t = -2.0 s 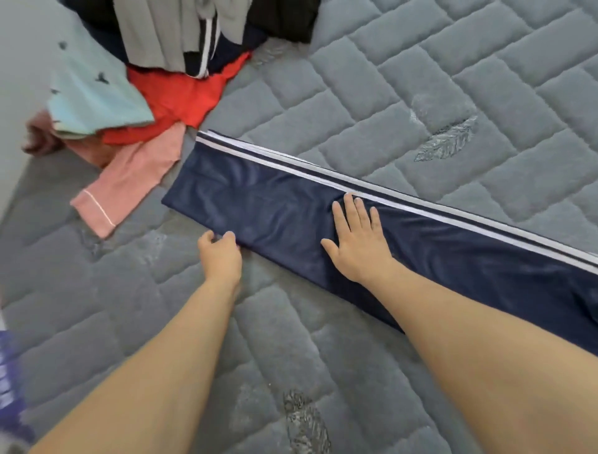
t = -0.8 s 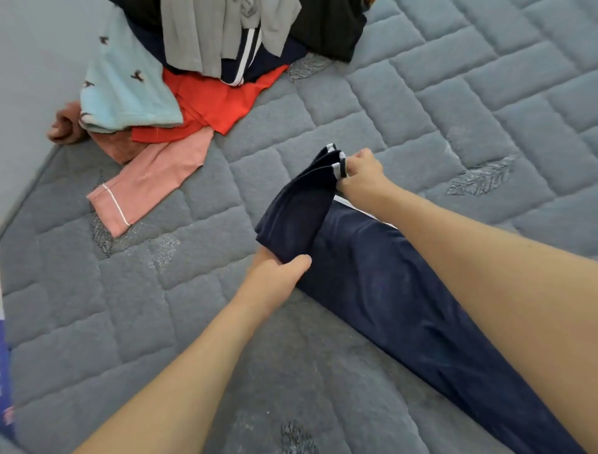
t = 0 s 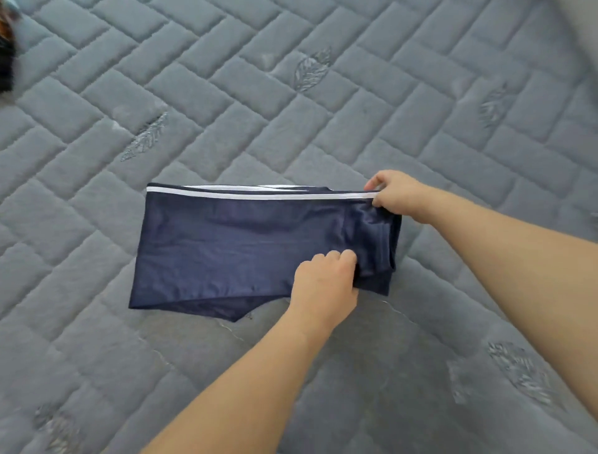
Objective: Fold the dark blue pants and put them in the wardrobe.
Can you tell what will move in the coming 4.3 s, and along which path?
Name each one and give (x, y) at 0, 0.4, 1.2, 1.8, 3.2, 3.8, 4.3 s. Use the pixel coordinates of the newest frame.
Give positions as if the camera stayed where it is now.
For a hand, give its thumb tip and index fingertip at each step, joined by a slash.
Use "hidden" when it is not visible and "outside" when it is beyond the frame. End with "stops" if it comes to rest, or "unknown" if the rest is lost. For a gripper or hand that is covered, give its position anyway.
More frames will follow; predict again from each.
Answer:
dark blue pants with white stripes: (262, 248) (273, 240) (209, 262) (111, 248) (165, 259) (157, 276) hidden
left hand: (339, 288)/(341, 278) (281, 263)/(269, 252) (130, 276)/(131, 282) (31, 243)/(5, 256) (129, 226)/(143, 233) (81, 215)/(115, 232) unknown
right hand: (378, 201)/(366, 193) (384, 208)/(384, 189) (162, 205)/(168, 195) (85, 151)/(60, 149) (178, 227)/(202, 220) (182, 221)/(223, 221) unknown

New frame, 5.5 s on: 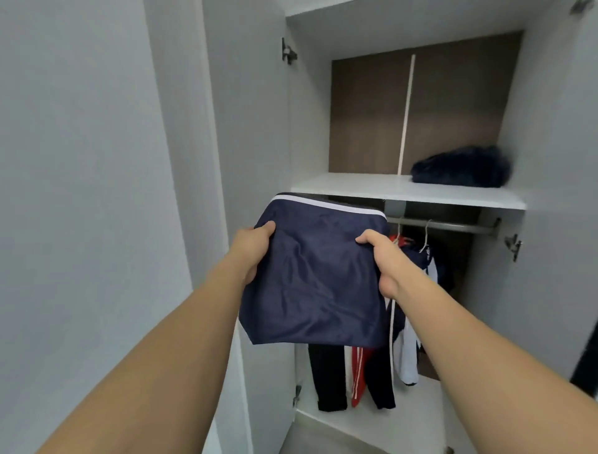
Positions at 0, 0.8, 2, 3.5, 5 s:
dark blue pants with white stripes: (318, 273) (357, 164) (351, 176) (336, 164) hidden
left hand: (275, 222)/(279, 232) (333, 134)/(333, 138) (348, 168)/(343, 166) (376, 149)/(373, 140) unknown
right hand: (352, 239)/(348, 242) (381, 146)/(384, 149) (363, 171)/(370, 170) (392, 154)/(402, 149) unknown

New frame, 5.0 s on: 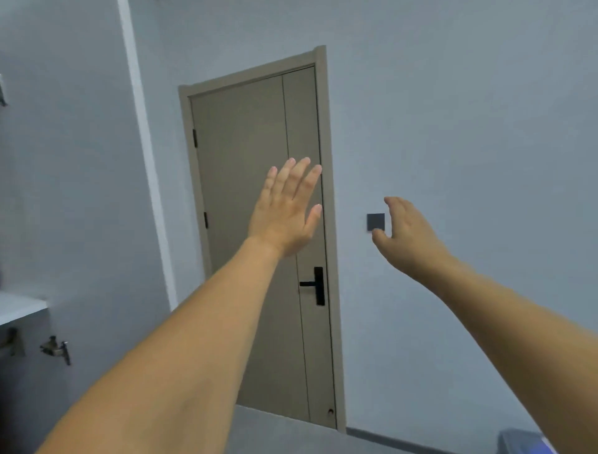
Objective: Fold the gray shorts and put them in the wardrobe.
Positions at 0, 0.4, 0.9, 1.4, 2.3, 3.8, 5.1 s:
left hand: (317, 206)/(313, 168) (452, 226)/(449, 200) outside outside outside outside outside
right hand: (378, 228)/(389, 198) (512, 245)/(525, 222) outside outside outside outside outside

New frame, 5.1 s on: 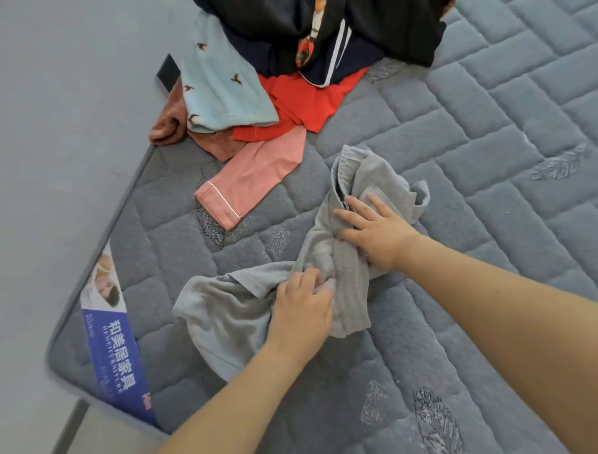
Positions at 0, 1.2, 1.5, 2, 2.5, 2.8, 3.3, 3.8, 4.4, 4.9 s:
gray shorts: (322, 262) (156, 325) (310, 290) (365, 256) (375, 266) (373, 279) (364, 289) (361, 261) (359, 253) (378, 229)
left hand: (328, 309)/(324, 306) outside (353, 40)/(341, 50) (376, 368)/(386, 307) (337, 357)/(346, 331) (304, 357)/(303, 347) (279, 249)/(278, 240) (286, 211)/(270, 210) (295, 165)/(285, 169) (298, 173)/(294, 158)
right hand: (362, 246)/(335, 228) (184, 387)/(189, 420) (438, 250)/(446, 239) (491, 287)/(487, 288) (473, 339)/(475, 343) (517, 387)/(514, 369) (522, 310)/(502, 313) (488, 261)/(490, 273) (496, 217)/(502, 229) (346, 249)/(364, 218)

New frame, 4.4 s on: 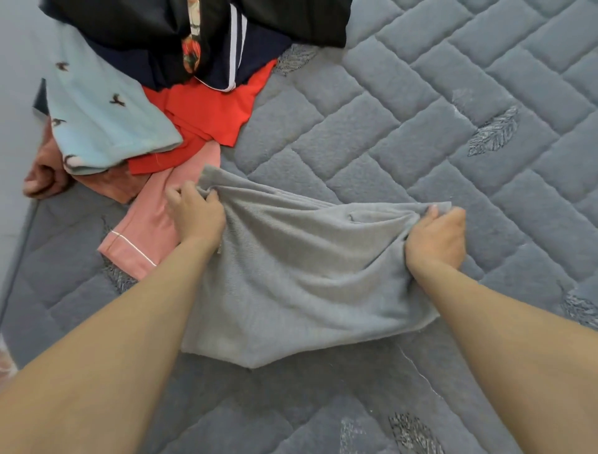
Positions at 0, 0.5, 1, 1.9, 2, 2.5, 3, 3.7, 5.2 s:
gray shorts: (308, 271) (325, 241) (327, 244) (379, 250) (383, 252) (557, 371) hidden hidden hidden
left hand: (212, 191)/(202, 196) (218, 199)/(212, 181) (206, 190)/(215, 174) (393, 208)/(375, 202) (407, 214)/(387, 211) outside/(584, 306) unknown
right hand: (440, 208)/(449, 217) (284, 281)/(299, 240) (241, 311)/(255, 303) (415, 245)/(422, 240) (424, 255)/(424, 242) outside unknown

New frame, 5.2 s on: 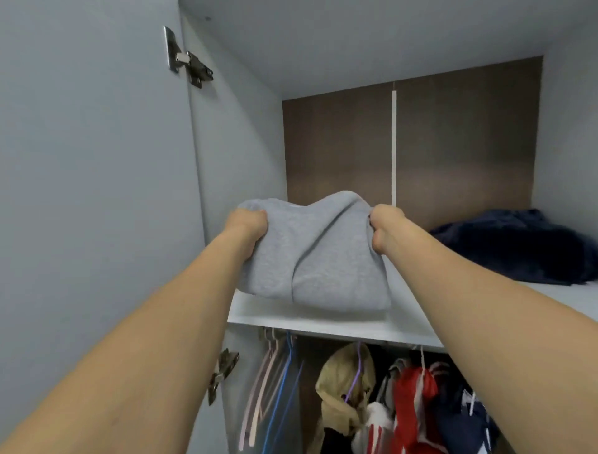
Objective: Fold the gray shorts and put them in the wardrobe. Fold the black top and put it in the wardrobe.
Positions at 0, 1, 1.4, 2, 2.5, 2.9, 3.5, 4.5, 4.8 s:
gray shorts: (316, 255) (300, 285) (274, 282) (274, 282) hidden hidden hidden hidden hidden
left hand: (265, 212)/(254, 217) (269, 267)/(269, 266) (364, 234)/(358, 223) outside unknown
right hand: (375, 219)/(362, 214) (333, 259)/(339, 263) (441, 260)/(454, 236) unknown

